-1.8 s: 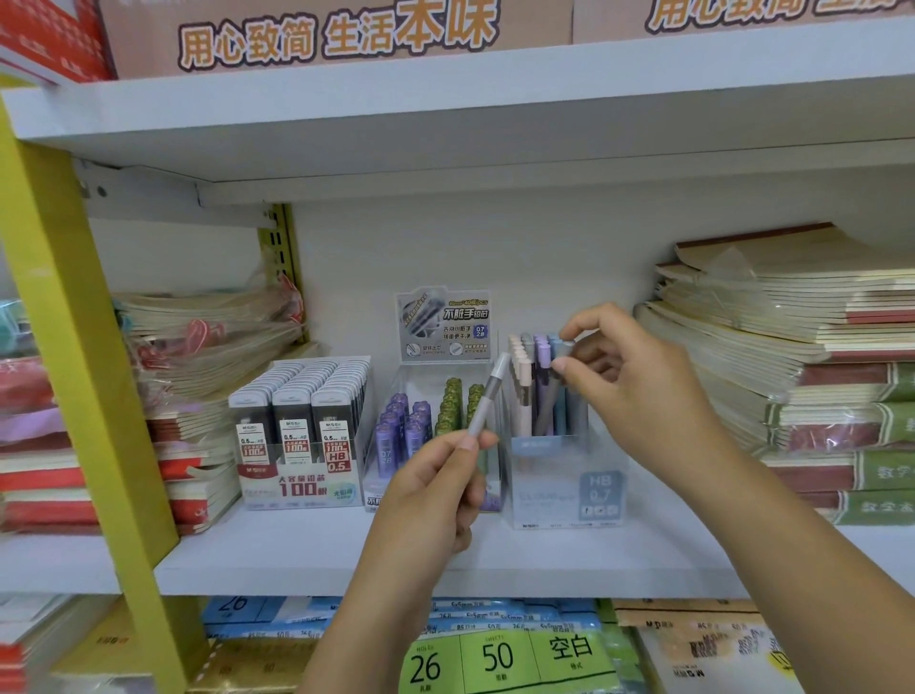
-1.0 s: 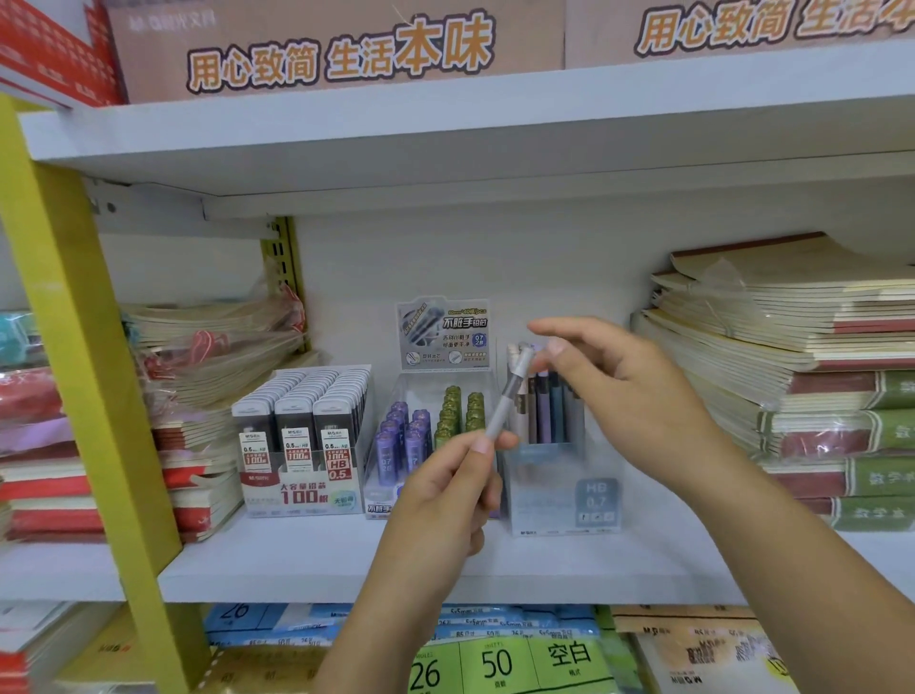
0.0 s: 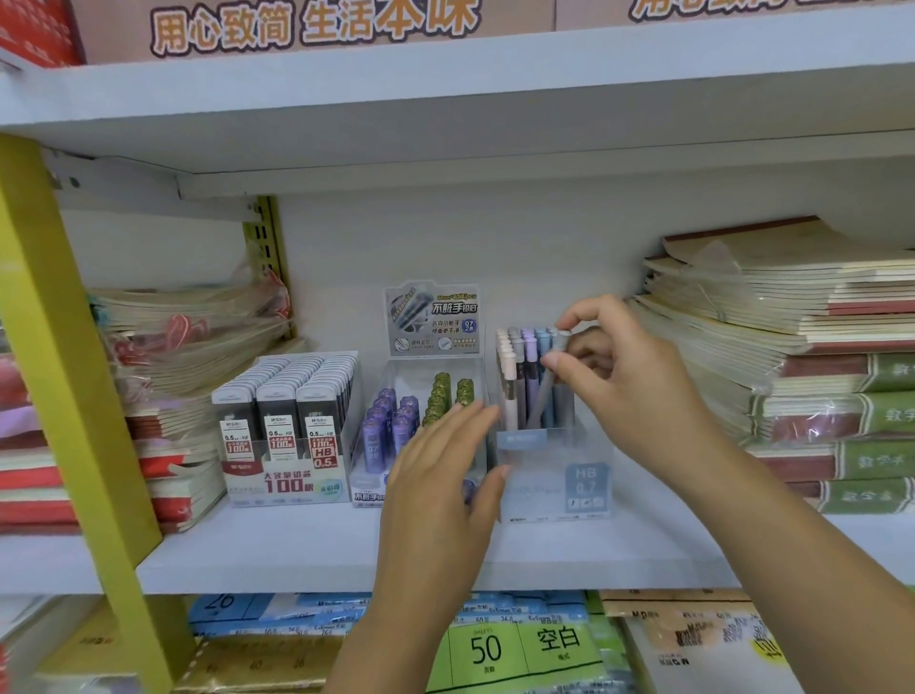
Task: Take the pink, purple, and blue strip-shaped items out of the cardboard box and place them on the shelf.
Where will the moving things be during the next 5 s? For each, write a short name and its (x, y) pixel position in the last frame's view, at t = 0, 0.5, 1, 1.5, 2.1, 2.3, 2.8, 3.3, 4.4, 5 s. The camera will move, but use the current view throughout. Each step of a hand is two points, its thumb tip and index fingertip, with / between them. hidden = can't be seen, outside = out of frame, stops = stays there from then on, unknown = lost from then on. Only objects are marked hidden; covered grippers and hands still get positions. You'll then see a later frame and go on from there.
gray lead tube: (546, 386) (539, 388) (525, 388) hidden hidden hidden hidden hidden hidden hidden
left hand: (505, 463)/(496, 399) (503, 463)/(496, 399) (503, 463)/(499, 397) outside/(452, 663) outside outside outside outside outside outside
right hand: (542, 355)/(557, 331) (539, 351)/(547, 329) (541, 363)/(523, 333) (540, 562)/(515, 546) outside outside outside outside outside outside

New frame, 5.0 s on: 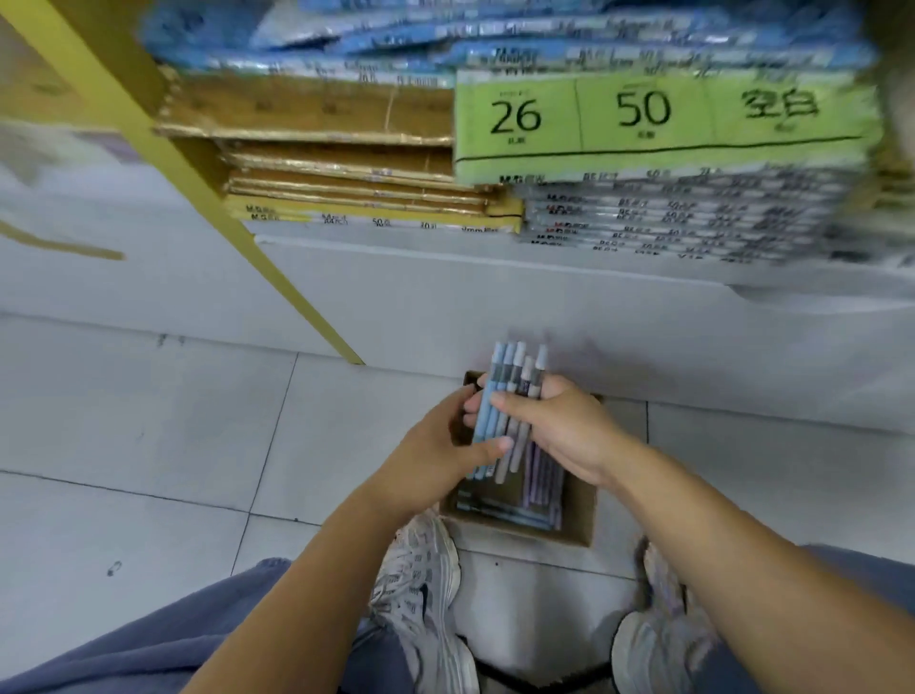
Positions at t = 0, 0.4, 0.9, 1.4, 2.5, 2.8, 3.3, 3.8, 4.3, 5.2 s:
gray lead tube: (529, 408) (761, 151) hidden hidden hidden hidden hidden hidden hidden hidden
gray lead tube: (516, 418) (721, 162) hidden hidden hidden hidden hidden hidden hidden hidden
gray lead tube: (508, 405) (706, 122) hidden hidden hidden hidden hidden hidden hidden hidden
blue lead tube: (496, 406) (656, 119) hidden hidden hidden hidden hidden hidden hidden hidden
blue lead tube: (486, 406) (624, 119) hidden hidden hidden hidden hidden hidden hidden hidden
left hand: (509, 439)/(503, 393) (670, 242)/(674, 289) unknown
right hand: (491, 395)/(478, 385) (649, 118)/(648, 149) unknown

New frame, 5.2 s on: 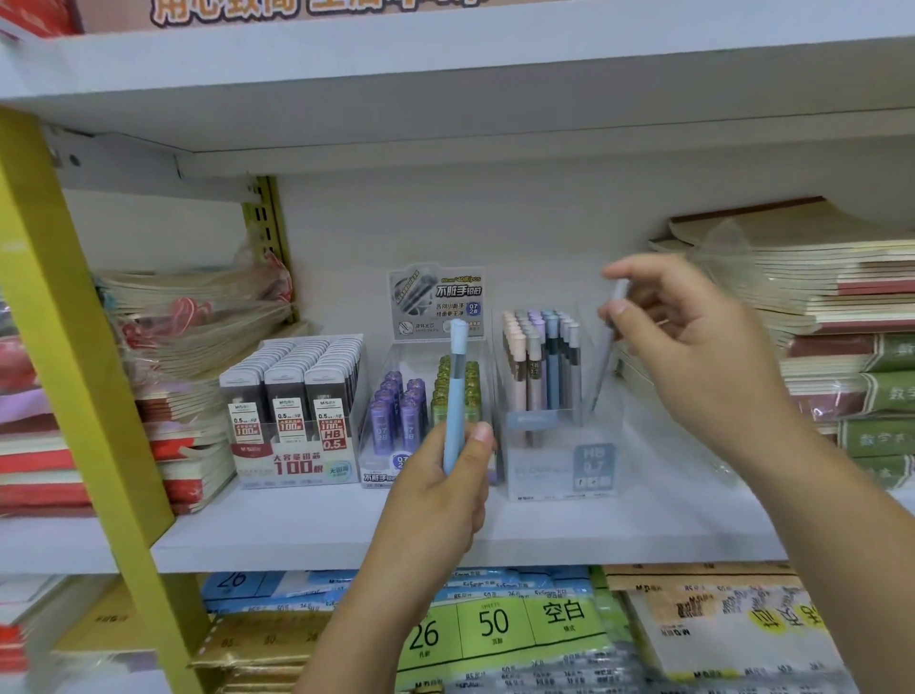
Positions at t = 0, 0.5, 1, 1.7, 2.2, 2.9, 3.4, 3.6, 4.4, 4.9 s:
gray lead tube: (605, 348) (592, 371) (585, 383) hidden hidden hidden hidden hidden hidden hidden
blue lead tube: (456, 396) (463, 400) (468, 402) (520, 396) (610, 324) (556, 372) (555, 367) (556, 367) hidden hidden
blue lead tube: (453, 401) (462, 403) (467, 405) (504, 403) (484, 390) (479, 385) (478, 384) (483, 382) (536, 357) (573, 345)
left hand: (480, 423)/(488, 451) (488, 425)/(494, 465) (492, 427)/(499, 467) (531, 444)/(556, 468) (477, 416)/(511, 434) (466, 416)/(502, 425) (463, 418)/(499, 423) (466, 416)/(502, 422) (521, 404)/(546, 408) (530, 453)/(516, 380)
right hand: (608, 302)/(598, 273) (591, 328)/(594, 308) (584, 344)/(577, 324) (525, 366)/(518, 320) (625, 286)/(642, 245) (551, 349)/(546, 312) (558, 350)/(558, 305) (555, 360)/(554, 318) (541, 339)/(545, 295) (580, 322)/(580, 281)

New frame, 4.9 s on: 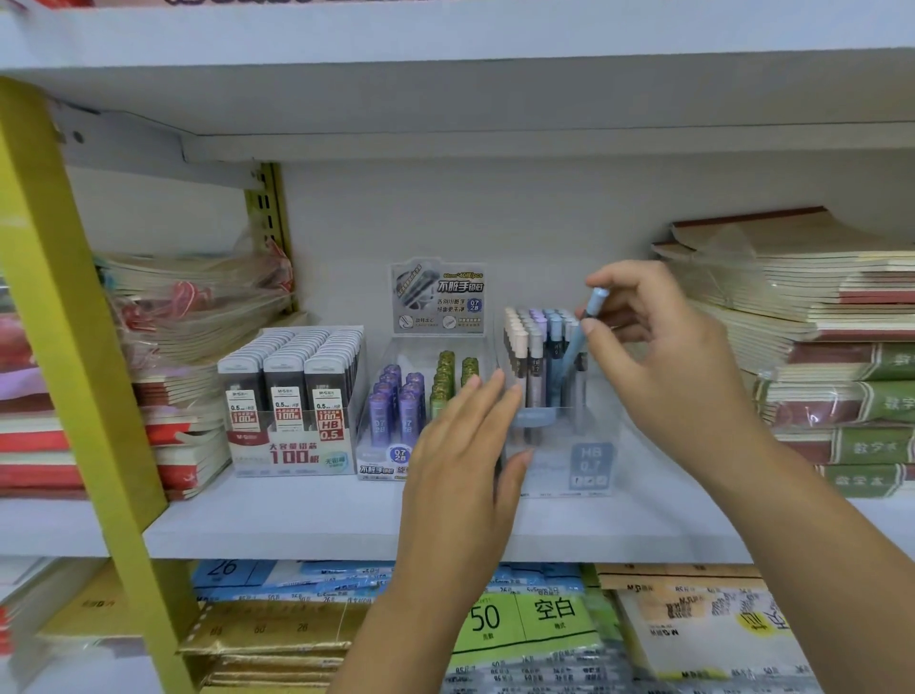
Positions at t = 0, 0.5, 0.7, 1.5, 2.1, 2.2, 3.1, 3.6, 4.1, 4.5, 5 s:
blue lead tube: (576, 343) (570, 369) (564, 367) hidden hidden hidden hidden hidden hidden hidden hidden
left hand: (528, 449)/(516, 376) (524, 464)/(514, 381) (528, 465)/(515, 379) outside outside outside outside outside outside outside outside
right hand: (583, 321)/(586, 279) (561, 347)/(567, 313) (562, 354)/(567, 306) (601, 638)/(568, 603) outside outside outside outside outside outside outside/(578, 643)

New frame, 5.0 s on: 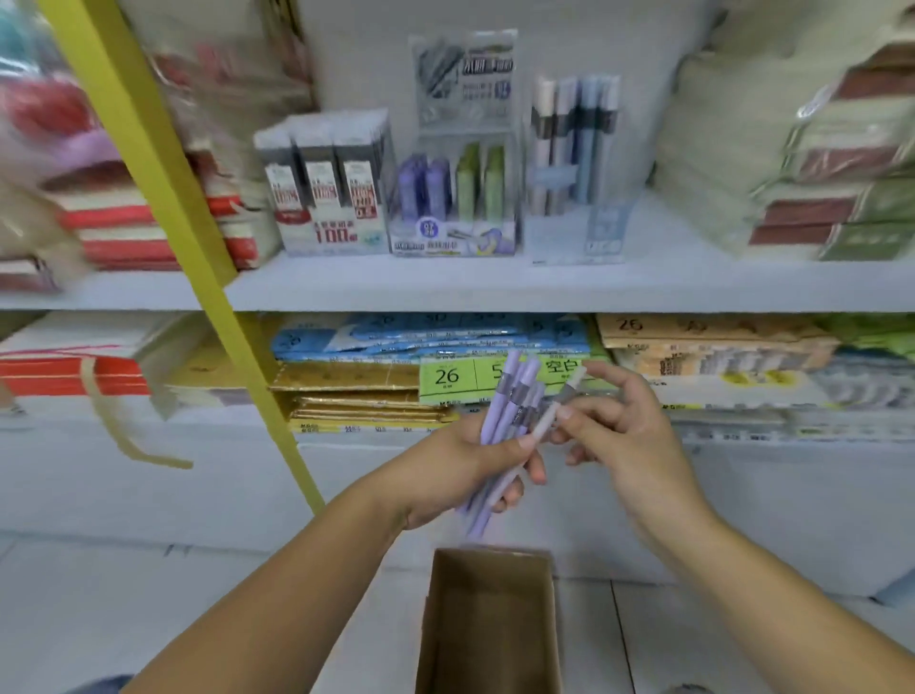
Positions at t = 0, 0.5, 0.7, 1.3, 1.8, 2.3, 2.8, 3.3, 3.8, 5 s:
pink lead tube: (540, 426) (599, 147) (632, 44) (555, 121) (540, 145) hidden hidden hidden hidden hidden
purple lead tube: (510, 446) (498, 234) (478, 217) (485, 208) (488, 202) (579, 94) (589, 121) (584, 129) (573, 140) hidden
gray lead tube: hidden hidden hidden (475, 229) (473, 216) (486, 213) (482, 227) (486, 226) (490, 217) (651, 53)
gray lead tube: hidden hidden hidden hidden (461, 175) (473, 164) (469, 179) (474, 178) (479, 170) (509, 180)
purple lead tube: hidden (479, 210) (465, 203) (461, 189) (450, 186) (462, 184) (459, 196) (463, 197) (466, 192) (495, 195)
bunch of purple lead tubes: (497, 429) (465, 212) (447, 193) (450, 198) (437, 192) (443, 178) (445, 186) (449, 187) (451, 182) (474, 191)
left hand: (533, 434)/(540, 455) (508, 204)/(523, 222) (490, 188)/(504, 214) (493, 203)/(499, 222) (499, 194)/(512, 206) (498, 179)/(522, 195) (490, 188)/(500, 207) (495, 189)/(504, 210) (508, 175)/(514, 208) (511, 193)/(531, 196)
right hand: (556, 411)/(577, 368) (608, 121)/(672, 39) (637, 22)/outside (551, 124)/(571, 38) (558, 103)/(547, 82) (624, 4)/outside (595, 91)/(591, 53) (595, 93)/(600, 63) (593, 108)/(584, 69) (661, 26)/outside

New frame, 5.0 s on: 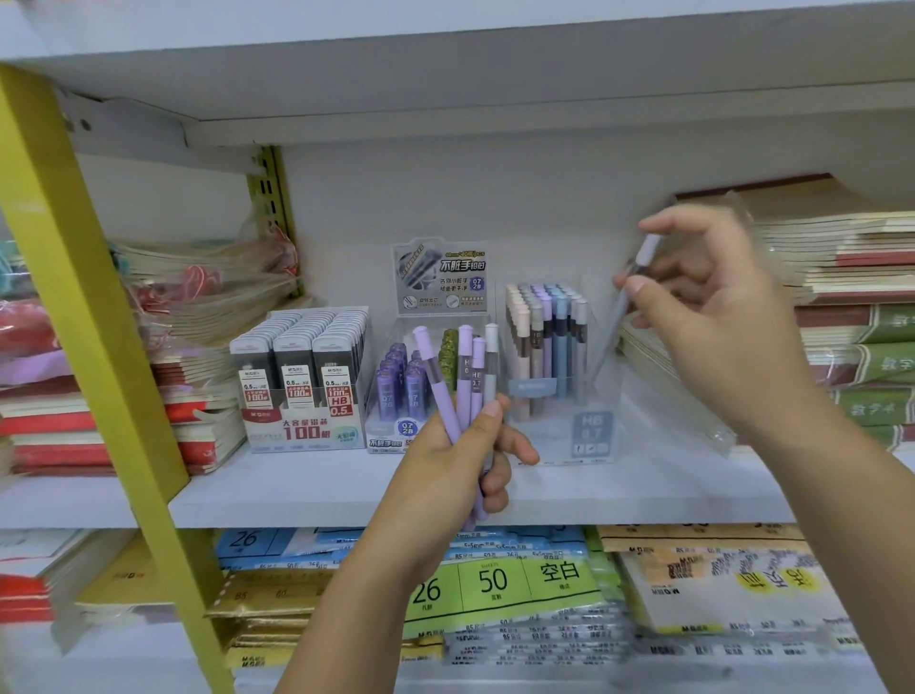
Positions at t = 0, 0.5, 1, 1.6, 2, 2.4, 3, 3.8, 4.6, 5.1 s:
gray lead tube: (622, 308) (601, 343) (586, 364) hidden hidden hidden hidden hidden hidden hidden
gray lead tube: (490, 389) (499, 392) (500, 393) (628, 279) (604, 337) (608, 349) (594, 357) hidden hidden hidden
purple lead tube: (476, 403) (481, 406) (480, 405) (474, 399) (480, 399) (483, 398) (508, 392) (597, 328) (569, 338) (561, 348)
bunch of purple lead tubes: (455, 398) (458, 402) (456, 405) (449, 395) (463, 392) (466, 393) (476, 396) (457, 386) stops
left hand: (493, 405)/(513, 403) (497, 407)/(520, 409) (503, 403)/(529, 398) (489, 393)/(520, 403) (496, 405)/(499, 429) (492, 405)/(504, 439) (514, 407)/(542, 412) (475, 389)/(506, 397) stops
right hand: (624, 274)/(640, 221) (604, 316)/(599, 272) (604, 306)/(592, 275) (661, 227)/(702, 185) (606, 302)/(608, 266) (594, 314)/(614, 277) (597, 295)/(590, 276) (613, 268)/(609, 233) (578, 308)/(579, 282) (569, 315)/(563, 290)

